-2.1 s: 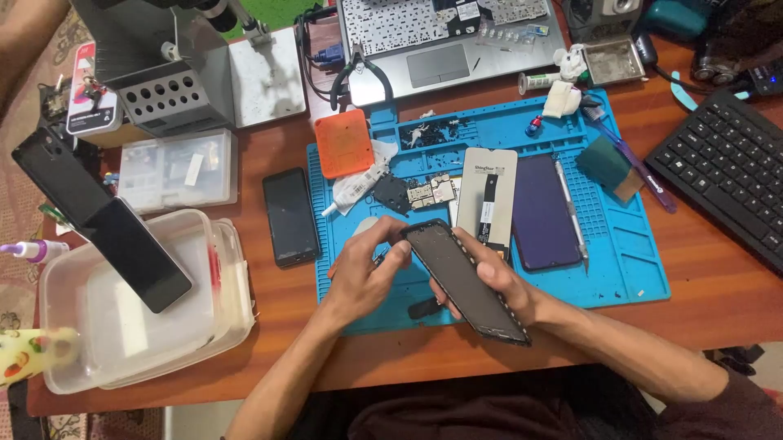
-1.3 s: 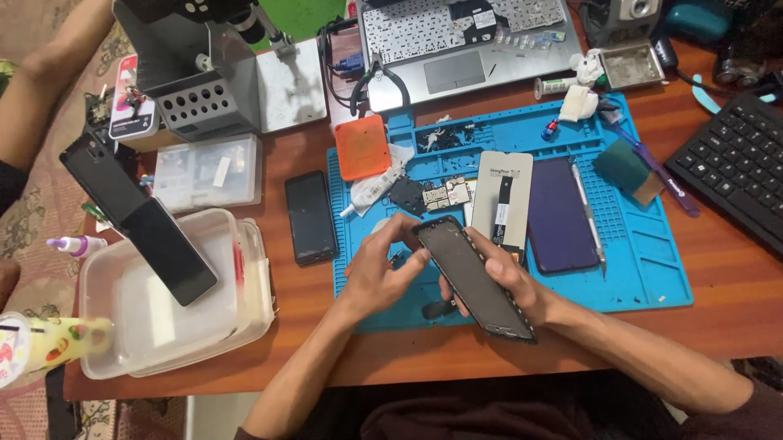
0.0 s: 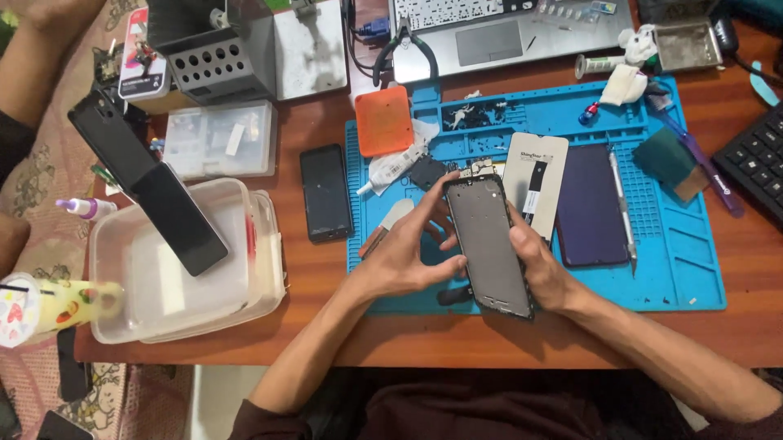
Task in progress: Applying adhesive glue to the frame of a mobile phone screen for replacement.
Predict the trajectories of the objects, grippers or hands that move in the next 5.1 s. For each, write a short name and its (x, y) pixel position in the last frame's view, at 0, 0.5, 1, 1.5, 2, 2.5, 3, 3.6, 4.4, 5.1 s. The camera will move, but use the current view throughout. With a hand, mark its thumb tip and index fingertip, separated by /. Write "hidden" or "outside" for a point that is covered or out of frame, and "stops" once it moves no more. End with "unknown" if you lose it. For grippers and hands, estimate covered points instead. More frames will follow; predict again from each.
black phone frame with gray inner plate: (488, 247) (490, 244) (484, 249) (484, 248) (537, 227) (551, 220) (544, 219) (508, 239) (473, 274) (450, 262)
left hand: (461, 259)/(454, 173) (443, 221)/(456, 170) (449, 244)/(449, 169) (448, 233)/(449, 169) (489, 261)/(489, 211) (489, 265)/(497, 262) (486, 254)/(488, 264) (476, 235)/(462, 246) (427, 200)/(441, 208) (416, 192)/(423, 206)
right hand: (513, 231)/(459, 200) (521, 231)/(467, 196) (505, 244)/(460, 223) (510, 242)/(460, 213) (581, 227)/(502, 194) (601, 228)/(509, 197) (601, 221)/(501, 199) (543, 240)/(482, 212) (474, 229)/(455, 211) (472, 243)/(453, 210)

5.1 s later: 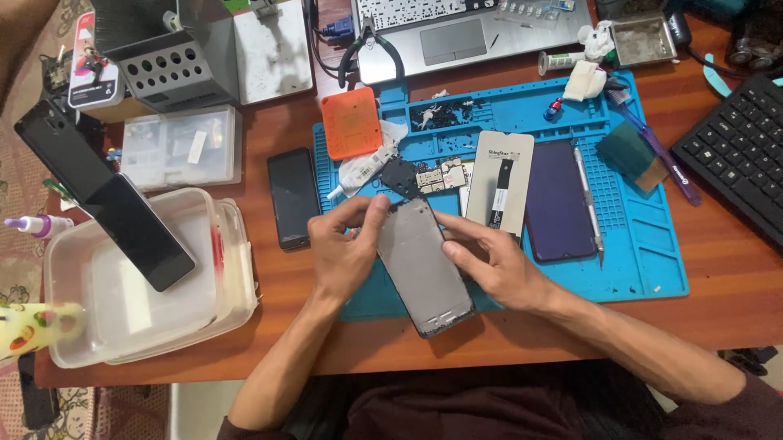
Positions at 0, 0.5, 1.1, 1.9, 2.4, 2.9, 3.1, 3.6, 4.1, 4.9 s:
black phone frame with gray inner plate: (422, 266) (416, 257) (472, 185) (448, 255) (454, 260) (467, 217) (477, 212) (477, 213) (471, 217) (497, 206)
left hand: (385, 197)/(393, 210) (377, 193)/(391, 199) (443, 255)/(433, 254) (351, 209)/(386, 217) (401, 215)/(411, 169) (420, 220)/(420, 222) (445, 246)/(443, 252) (445, 248)/(449, 248) (437, 234)/(442, 247) (439, 245)/(459, 231)
right hand: (444, 246)/(424, 213) (451, 258)/(434, 207) (497, 196)/(498, 159) (495, 232)/(424, 255) (479, 253)/(413, 239) (489, 245)/(451, 181) (491, 246)/(464, 173) (491, 243)/(456, 190) (484, 248)/(447, 189) (504, 242)/(475, 167)

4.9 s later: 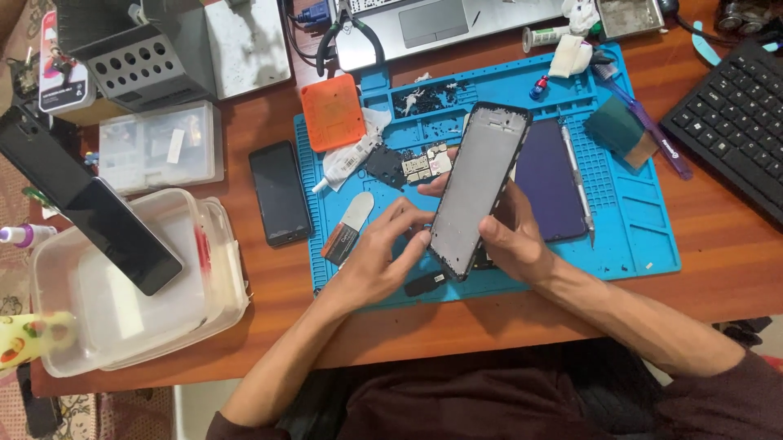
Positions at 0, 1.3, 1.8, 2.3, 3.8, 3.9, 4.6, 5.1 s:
black phone frame with gray inner plate: (478, 189) (479, 203) (464, 226) (485, 199) (471, 220) (467, 226) (463, 228) (474, 216)
left hand: (423, 232)/(443, 217) (427, 226)/(433, 230) (419, 224)/(405, 246) (422, 225)/(427, 229) (424, 230)/(413, 250) (423, 229)/(409, 255) (425, 232)/(409, 259) (427, 247)/(438, 245)
right hand: (484, 226)/(455, 151) (467, 256)/(505, 110) (450, 281)/(470, 136) (469, 246)/(497, 101) (459, 263)/(473, 124) (455, 266)/(468, 130) (451, 266)/(462, 125) (464, 256)/(483, 110)

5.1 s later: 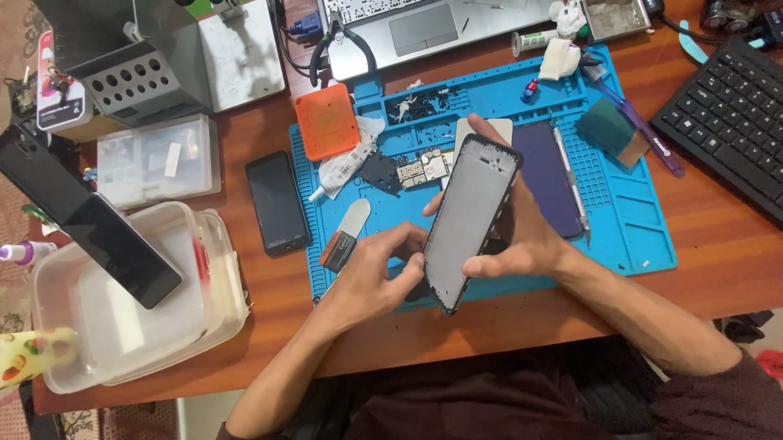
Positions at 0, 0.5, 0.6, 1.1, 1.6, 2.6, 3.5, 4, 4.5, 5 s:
black phone frame with gray inner plate: (470, 222) (457, 240) (463, 235) (462, 239) (463, 229) (437, 262) (438, 271) (451, 252) (443, 256) (442, 257)
left hand: (425, 254)/(436, 252) (416, 233)/(442, 241) (411, 231)/(415, 272) (422, 244)/(417, 266) (423, 240)/(424, 253) (415, 230)/(403, 259) (416, 236)/(409, 249) (419, 245)/(425, 238) (418, 235)/(421, 245) (416, 238)/(424, 240)
right hand: (460, 263)/(474, 119) (454, 280)/(457, 133) (460, 277)/(461, 131) (456, 281)/(458, 134) (458, 269)/(461, 125) (437, 303)/(422, 170) (438, 311)/(422, 172) (451, 298)/(443, 150) (443, 303)/(434, 156) (443, 301)/(430, 157)

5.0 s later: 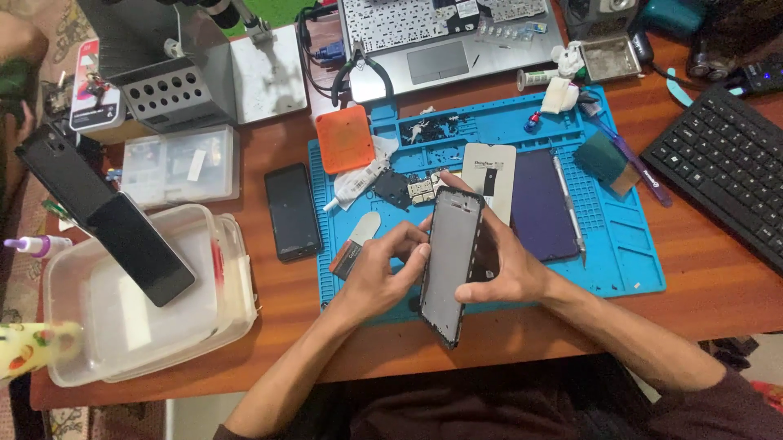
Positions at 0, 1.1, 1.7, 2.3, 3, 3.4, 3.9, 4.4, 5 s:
left hand: (426, 248)/(433, 250) (427, 239)/(427, 264) (424, 244)/(424, 262) (426, 272)/(431, 254) (427, 253)/(439, 250) (428, 263)/(439, 242) (427, 256)/(440, 242) (415, 243)/(434, 248) (428, 257)/(440, 248)

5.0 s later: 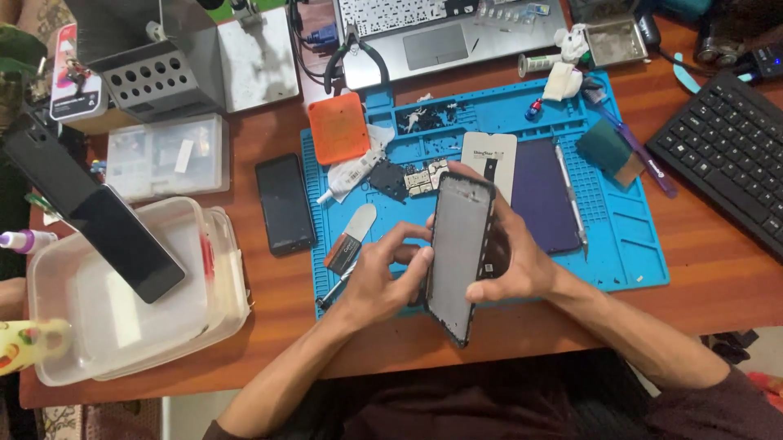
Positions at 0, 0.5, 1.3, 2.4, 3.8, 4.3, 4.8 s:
black phone frame with gray inner plate: (460, 257) (442, 276) (441, 278) (437, 278) (440, 290) (444, 294) (452, 292)
left hand: (427, 253)/(439, 243) (415, 233)/(415, 267) (412, 227)/(406, 256) (405, 224)/(411, 257) (404, 228)/(411, 220) (412, 238)/(418, 230) (414, 239)/(416, 236)
right hand: (464, 307)/(453, 166) (449, 323)/(430, 186) (452, 320)/(428, 187) (448, 315)/(423, 188) (458, 322)/(414, 201) (460, 327)/(410, 204) (478, 324)/(416, 206)

